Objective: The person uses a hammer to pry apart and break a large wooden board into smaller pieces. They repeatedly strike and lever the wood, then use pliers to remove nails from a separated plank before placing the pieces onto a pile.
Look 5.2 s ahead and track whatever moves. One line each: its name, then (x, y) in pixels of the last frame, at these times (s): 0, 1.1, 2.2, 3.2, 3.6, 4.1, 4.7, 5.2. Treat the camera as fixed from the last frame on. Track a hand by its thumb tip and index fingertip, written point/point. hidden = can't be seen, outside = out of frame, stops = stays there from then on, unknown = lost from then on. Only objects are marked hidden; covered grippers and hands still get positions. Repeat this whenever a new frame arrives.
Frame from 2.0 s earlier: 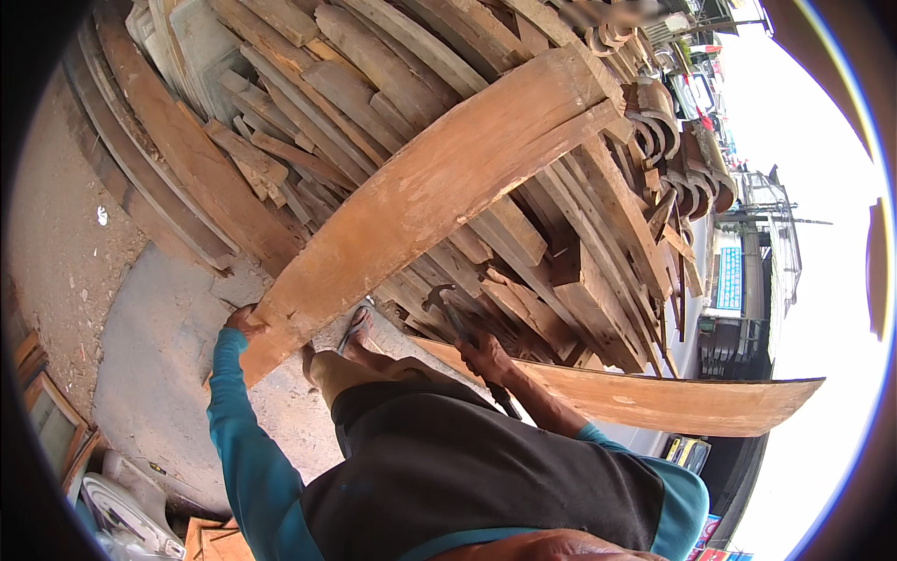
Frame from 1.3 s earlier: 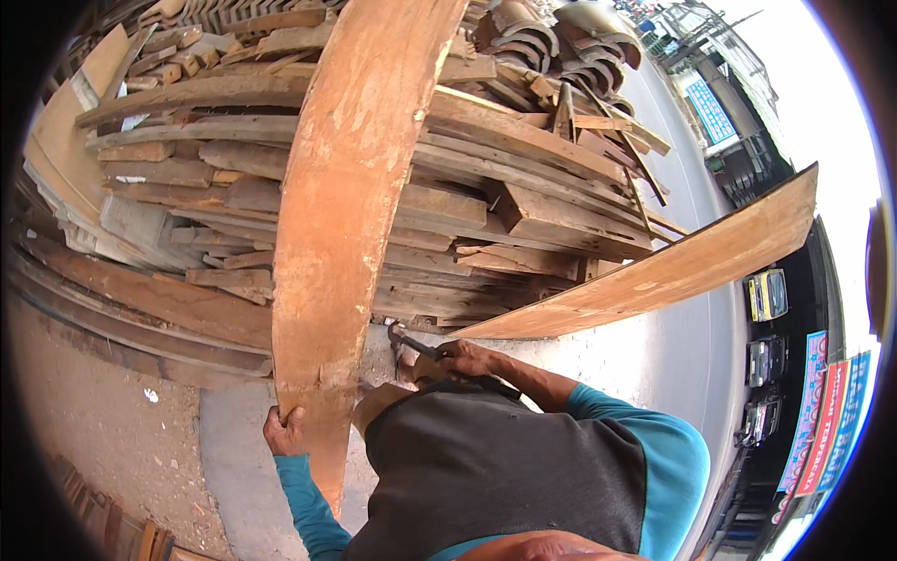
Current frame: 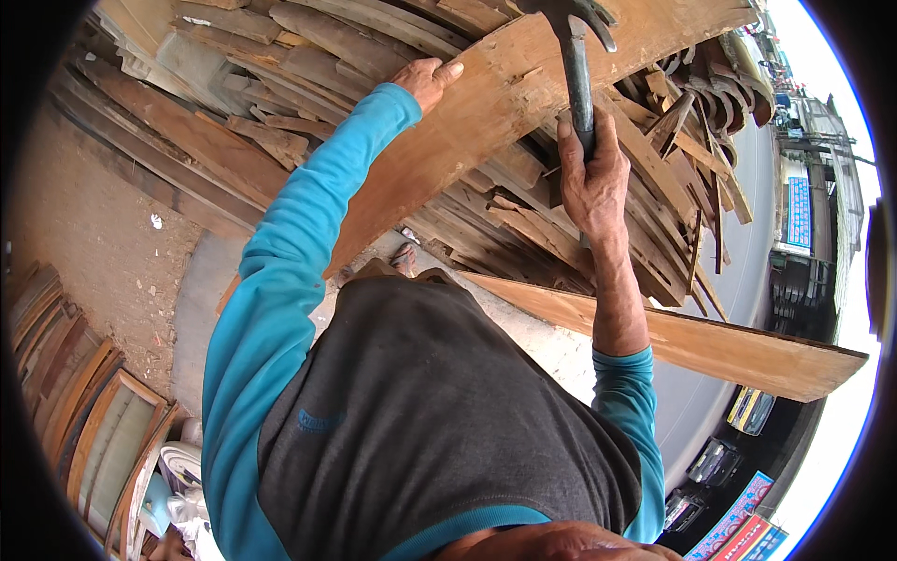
claw hammer: (583, 119) (600, 73) (613, 38) (594, 100) (595, 111) (568, 120) (593, 116) (591, 120)
right hand: (560, 129)/(574, 116) (581, 65)/(591, 68) (592, 43)/(590, 27) (585, 112)/(595, 103) (577, 122)/(590, 110) (567, 136)/(579, 124) (575, 135)/(589, 115) (603, 132)/(593, 112)

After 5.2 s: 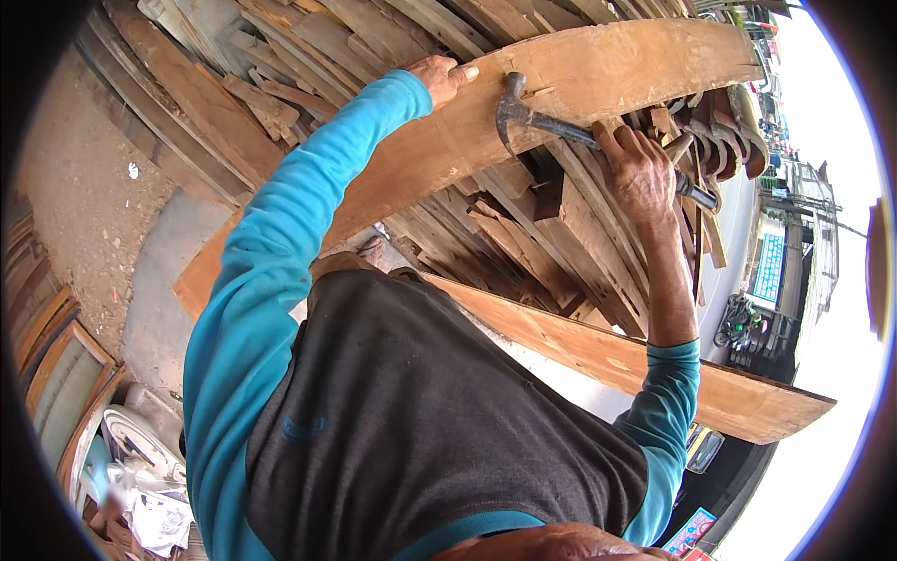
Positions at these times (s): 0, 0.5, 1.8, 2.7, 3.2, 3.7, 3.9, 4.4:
long orange-brown wooden plank: (455, 136) (456, 139) (414, 142) (411, 140) (422, 143) (434, 154) stops
claw hammer: (596, 140) (605, 118) (440, 148) (451, 149) (469, 152) (551, 151) (549, 144) (573, 129)
right hand: (604, 154)/(599, 133) (610, 128)/(614, 108) (467, 142)/(435, 147) (475, 132)/(446, 142) (487, 135)/(469, 146) (539, 163)/(552, 154) (541, 154)/(552, 154) (553, 142)/(563, 146)

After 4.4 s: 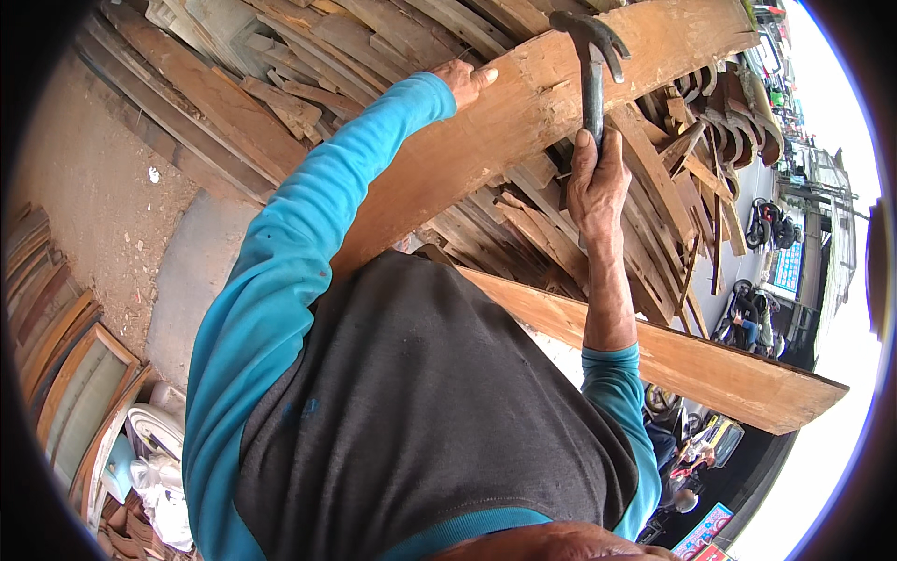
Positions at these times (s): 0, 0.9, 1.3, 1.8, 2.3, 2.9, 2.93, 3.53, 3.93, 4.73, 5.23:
long orange-brown wooden plank: (460, 144) (476, 154) (483, 146) (383, 145) (94, 213) (238, 171) (244, 166) (383, 97) (386, 110) (410, 116) (407, 123)
claw hammer: (593, 123) (564, 184) (545, 169) (555, 178) (508, 247) (494, 245) (497, 240) (582, 200) (590, 213) (622, 98) (625, 100)
left hand: (501, 78)/(464, 75) (517, 74)/(489, 75) (518, 66)/(488, 66) (367, 28)/(330, 56) unknown
right hand: (575, 136)/(585, 140) (544, 160)/(550, 177) (525, 141)/(529, 149) (524, 166)/(532, 151) (488, 243)/(491, 237) (477, 234)/(481, 234) (480, 230)/(484, 230) (561, 194)/(563, 199) (576, 216)/(571, 212) (607, 107)/(625, 111) (609, 102)/(627, 104)

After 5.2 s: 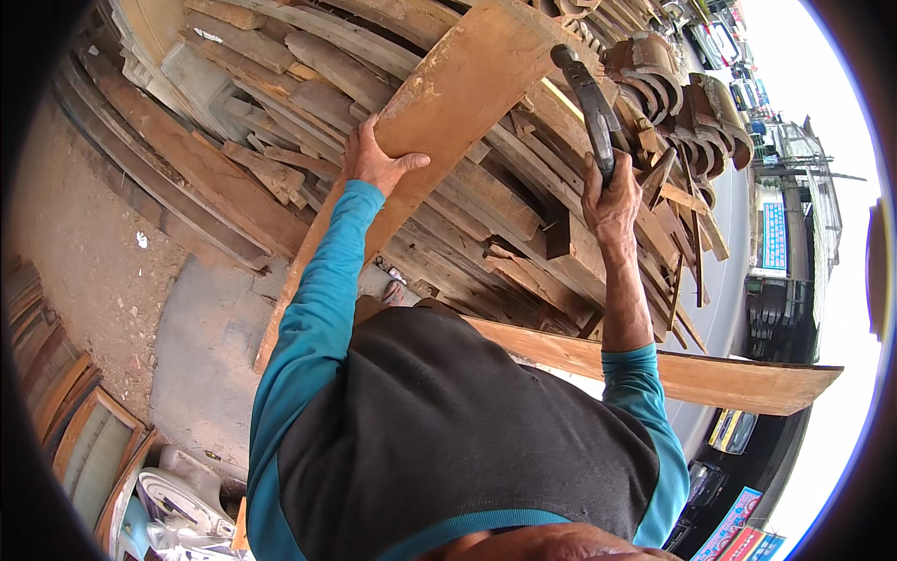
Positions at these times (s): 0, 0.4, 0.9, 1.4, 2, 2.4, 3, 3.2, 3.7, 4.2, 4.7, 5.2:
long orange-brown wooden plank: (395, 189) (415, 196) (416, 199) (416, 199) (413, 203) (409, 204) (409, 205) (416, 192) (418, 190) (406, 200) stops
claw hammer: (603, 151) (598, 116) (584, 120) (563, 111) (558, 112) (571, 119) (589, 126) (583, 134) (516, 144) (487, 151) (542, 129) (561, 136)
left hand: (428, 161)/(375, 117) (443, 165)/(399, 130) (441, 165)/(398, 131) (440, 165)/(401, 136) (434, 161)/(394, 129) (434, 168)/(394, 135) (427, 159)/(390, 141) (409, 134)/(391, 144) (412, 137)/(384, 144) (436, 157)/(387, 148) stops
right hand: (588, 156)/(604, 155) (578, 122)/(596, 123) (564, 120)/(578, 134) (550, 120)/(561, 136) (543, 116)/(557, 133) (544, 120)/(558, 136) (562, 138)/(570, 145) (578, 150)/(582, 170) (523, 142)/(500, 161) (493, 135)/(470, 151) (529, 140)/(545, 152) (539, 145)/(553, 156)

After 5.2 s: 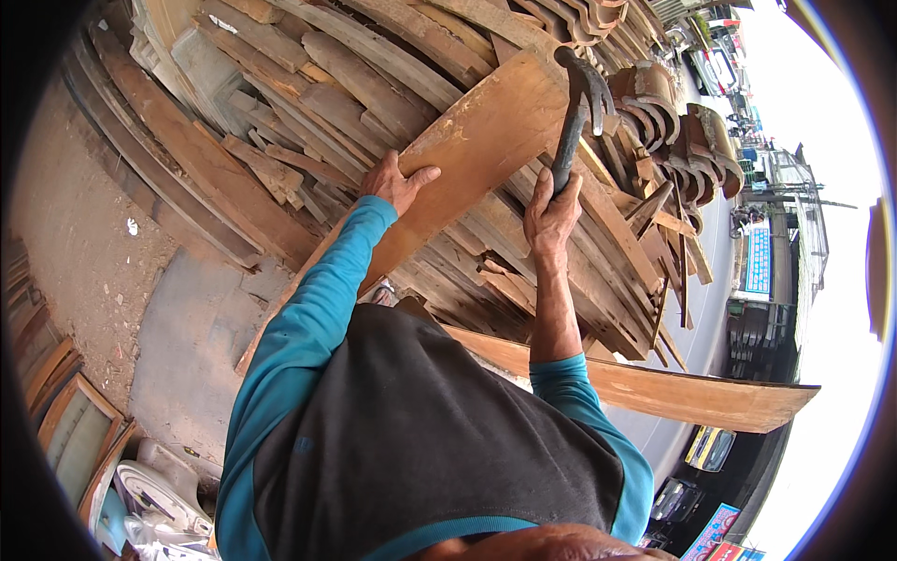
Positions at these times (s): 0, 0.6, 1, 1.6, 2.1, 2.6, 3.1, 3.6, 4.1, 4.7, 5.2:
long orange-brown wooden plank: (411, 217) (420, 190) (434, 174) (428, 176) (424, 189) (404, 197) (400, 193) stops
claw hammer: (563, 161) (576, 222) (574, 225) (579, 225) (556, 232) (535, 237) (540, 239) (542, 236) (531, 262) (541, 231) (555, 233)
left hand: (438, 173)/(391, 157) (444, 150)/(395, 134) (458, 133)/(408, 123) (454, 135)/(400, 120) (477, 175)/(435, 106) (451, 182)/(463, 129) (469, 180)/(459, 129) (470, 185)/(462, 131) (470, 176)/(459, 126) (470, 179)/(460, 127) (473, 184)/(458, 129)
right hand: (543, 169)/(554, 180) (562, 226)/(553, 242) (560, 228)/(567, 234) (559, 222)/(565, 235) (545, 246)/(556, 242) (531, 256)/(546, 246) (536, 251)/(555, 248) (536, 254)/(554, 252) (531, 266)/(550, 260) (536, 254)/(554, 250) (545, 247)/(554, 250)

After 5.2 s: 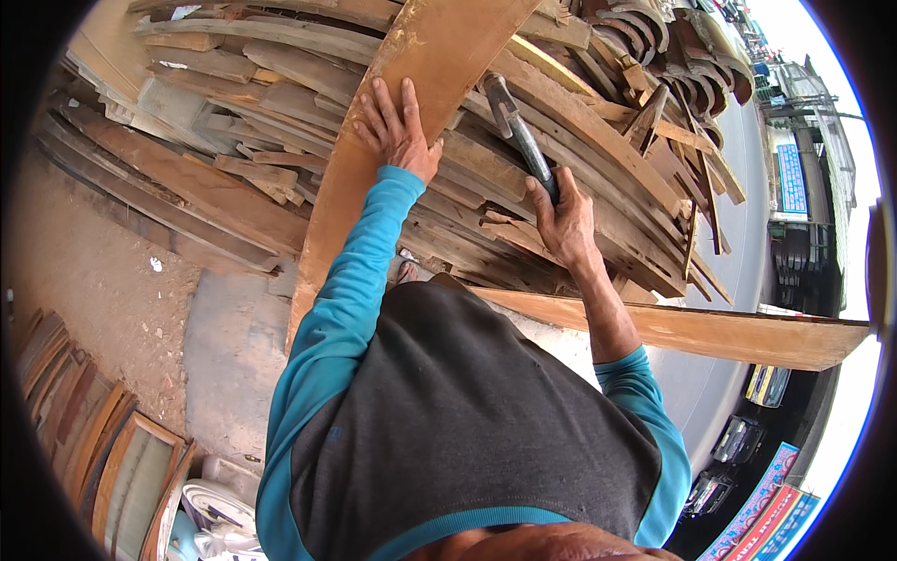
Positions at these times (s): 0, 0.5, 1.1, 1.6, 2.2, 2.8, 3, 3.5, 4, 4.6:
long orange-brown wooden plank: (364, 157) (373, 164) (381, 138) (373, 138) (362, 139) (366, 134) (362, 134) (359, 132) (340, 143) (361, 131)
claw hammer: (540, 168) (554, 184) (533, 177) (502, 170) (504, 172) (512, 143) (511, 170) (505, 140) (495, 158) (500, 163)
left hand: (444, 136)/(408, 84) (338, 155)/(331, 162) (356, 75)/(345, 99) (362, 69)/(340, 97) (358, 67)/(331, 93) (359, 65)/(334, 96) (357, 65)/(329, 98) (349, 62)/(321, 91) (327, 72)/(312, 97) (340, 68)/(312, 109)
right hand: (528, 185)/(544, 188) (544, 185)/(553, 208) (522, 194)/(533, 197) (498, 183)/(517, 175) (498, 185)/(521, 181) (508, 162)/(531, 162) (506, 174)/(530, 171) (501, 158)/(526, 158) (492, 169)/(514, 169) (492, 181)/(511, 188)

